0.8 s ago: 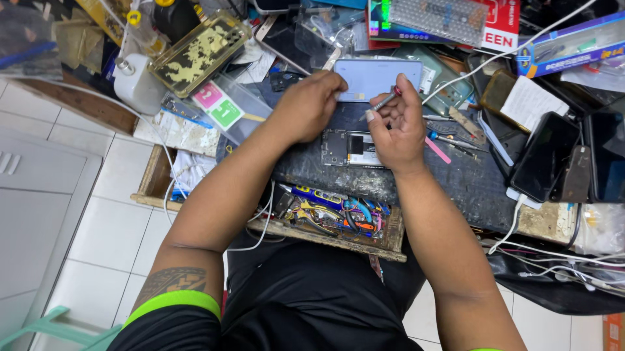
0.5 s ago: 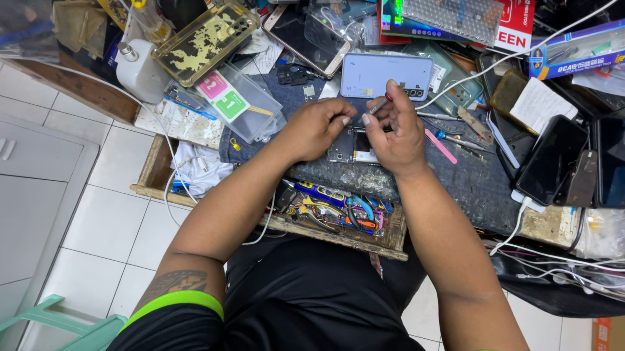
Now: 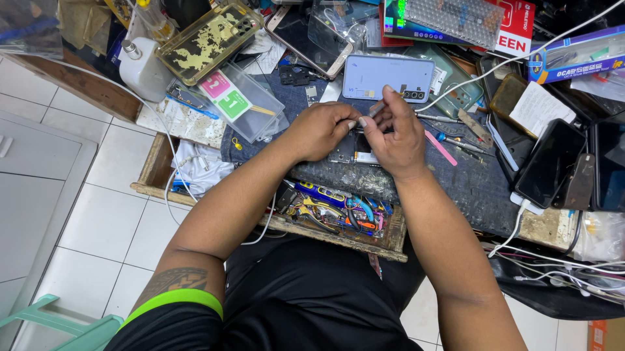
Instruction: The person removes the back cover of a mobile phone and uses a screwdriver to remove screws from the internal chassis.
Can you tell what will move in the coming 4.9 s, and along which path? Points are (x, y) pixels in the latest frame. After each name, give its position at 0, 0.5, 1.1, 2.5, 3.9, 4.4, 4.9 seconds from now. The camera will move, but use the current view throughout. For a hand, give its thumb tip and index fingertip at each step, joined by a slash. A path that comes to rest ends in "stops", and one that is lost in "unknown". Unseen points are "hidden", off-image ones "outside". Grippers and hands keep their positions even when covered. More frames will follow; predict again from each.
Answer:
small silver screwdriver with red cap: (372, 114) (364, 118) (369, 124) (405, 98) (355, 104) (343, 104) (339, 98)
left hand: (354, 125)/(358, 119) (362, 131)/(351, 121) (359, 128)/(355, 120) (354, 128)/(354, 125) (322, 129)/(333, 110) (321, 128)/(333, 111) (337, 113)/(340, 105)
right hand: (362, 122)/(385, 89) (358, 126)/(366, 99) (354, 126)/(372, 92) (389, 109)/(431, 75) (349, 117)/(370, 80) (345, 114)/(347, 79) (328, 105)/(331, 75)

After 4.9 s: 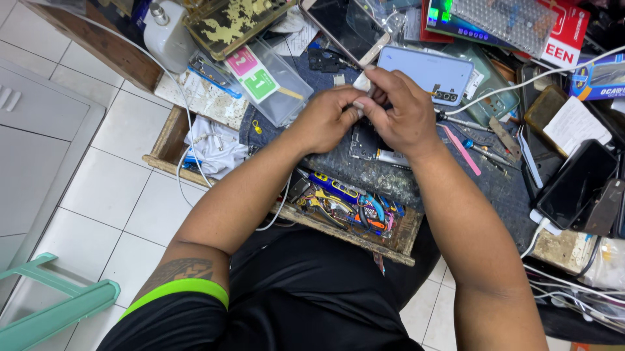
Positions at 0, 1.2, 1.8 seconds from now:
left hand: (365, 111)/(369, 102) (366, 118)/(363, 109) (350, 114)/(356, 106)
right hand: (358, 102)/(368, 70) (364, 110)/(379, 72) (368, 109)/(393, 64)

